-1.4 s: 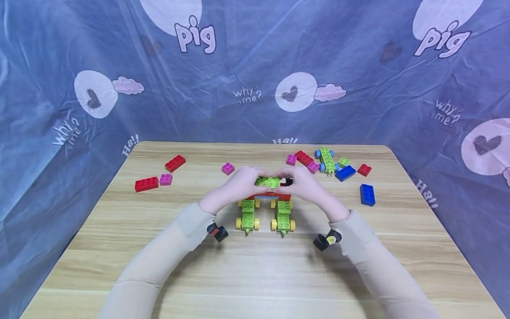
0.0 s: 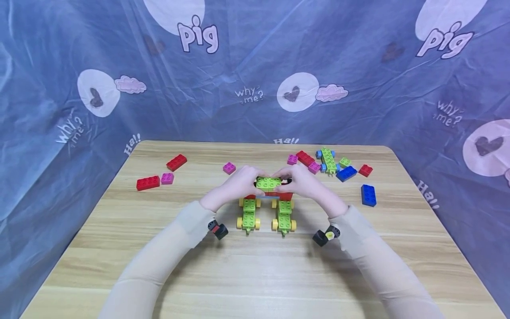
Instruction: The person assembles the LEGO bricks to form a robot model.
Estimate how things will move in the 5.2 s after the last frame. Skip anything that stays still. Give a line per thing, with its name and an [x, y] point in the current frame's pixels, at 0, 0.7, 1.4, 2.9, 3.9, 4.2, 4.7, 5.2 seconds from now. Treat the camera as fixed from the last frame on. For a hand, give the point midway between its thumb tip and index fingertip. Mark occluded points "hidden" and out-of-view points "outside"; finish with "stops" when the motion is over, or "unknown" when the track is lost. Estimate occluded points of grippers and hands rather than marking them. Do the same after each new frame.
right hand: [278, 184] [278, 185] [278, 185] [349, 171] [352, 174] stops

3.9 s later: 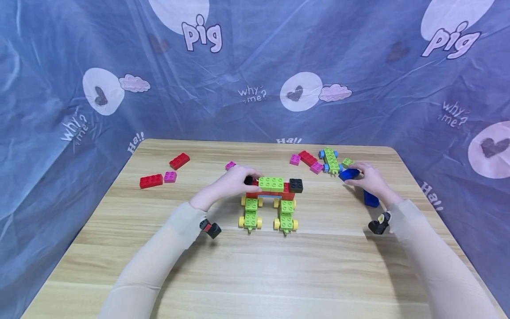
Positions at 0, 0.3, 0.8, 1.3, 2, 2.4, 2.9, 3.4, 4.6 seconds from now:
blue rectangular brick: [349, 175] [349, 175] [349, 178] [350, 178] [347, 180] [344, 177] [329, 163] [299, 159] [273, 176]
left hand: [268, 183] [268, 184] [268, 183] [268, 184] [268, 184] [268, 183] [268, 178] [270, 168] [271, 175]
right hand: [355, 174] [355, 175] [357, 177] [355, 178] [354, 180] [352, 177] [335, 164] [303, 159] [275, 178]

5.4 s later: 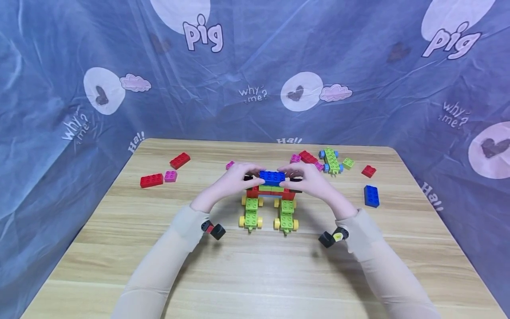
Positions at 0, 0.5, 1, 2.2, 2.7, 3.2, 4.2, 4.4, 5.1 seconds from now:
right hand: [284, 178] [283, 179] [284, 179] [284, 179] [295, 175] [344, 176] [378, 196] [378, 197] [374, 195]

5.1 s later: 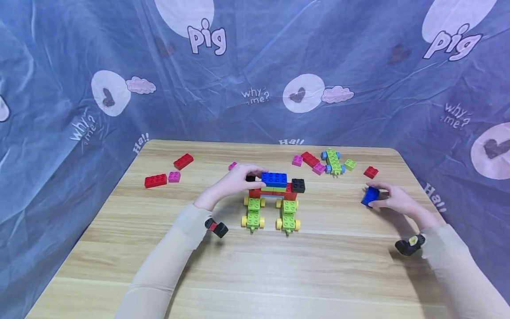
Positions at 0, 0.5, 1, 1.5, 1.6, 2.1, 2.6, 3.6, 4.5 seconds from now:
blue rectangular brick: [371, 197] [367, 197] [366, 197] [361, 194] [358, 189] [329, 171] [290, 167] [275, 172] [275, 174]
left hand: [271, 178] [271, 178] [271, 179] [271, 178] [271, 178] [271, 173] [273, 167] [273, 170] [273, 171]
right hand: [376, 195] [372, 197] [373, 198] [370, 193] [366, 190] [336, 171] [296, 167] [279, 173] [284, 172]

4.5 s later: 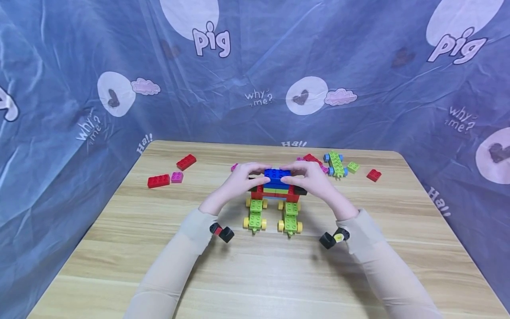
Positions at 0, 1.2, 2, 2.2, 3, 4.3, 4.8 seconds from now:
left hand: [275, 173] [276, 174] [275, 175] [274, 175] [241, 168] [168, 175] [165, 177]

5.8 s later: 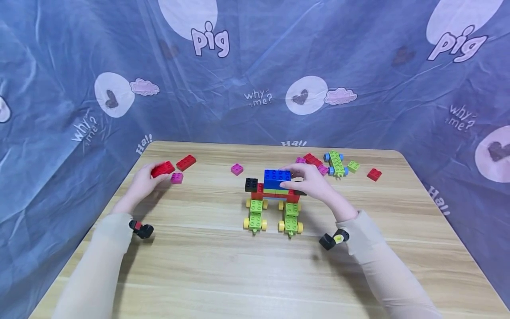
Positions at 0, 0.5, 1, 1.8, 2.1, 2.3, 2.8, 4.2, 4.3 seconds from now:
red rectangular brick: [163, 169] [206, 159] [241, 158] [263, 165] [265, 167] [265, 169] stops
left hand: [169, 168] [213, 158] [249, 156] [272, 163] [274, 165] [275, 167] [274, 168] stops

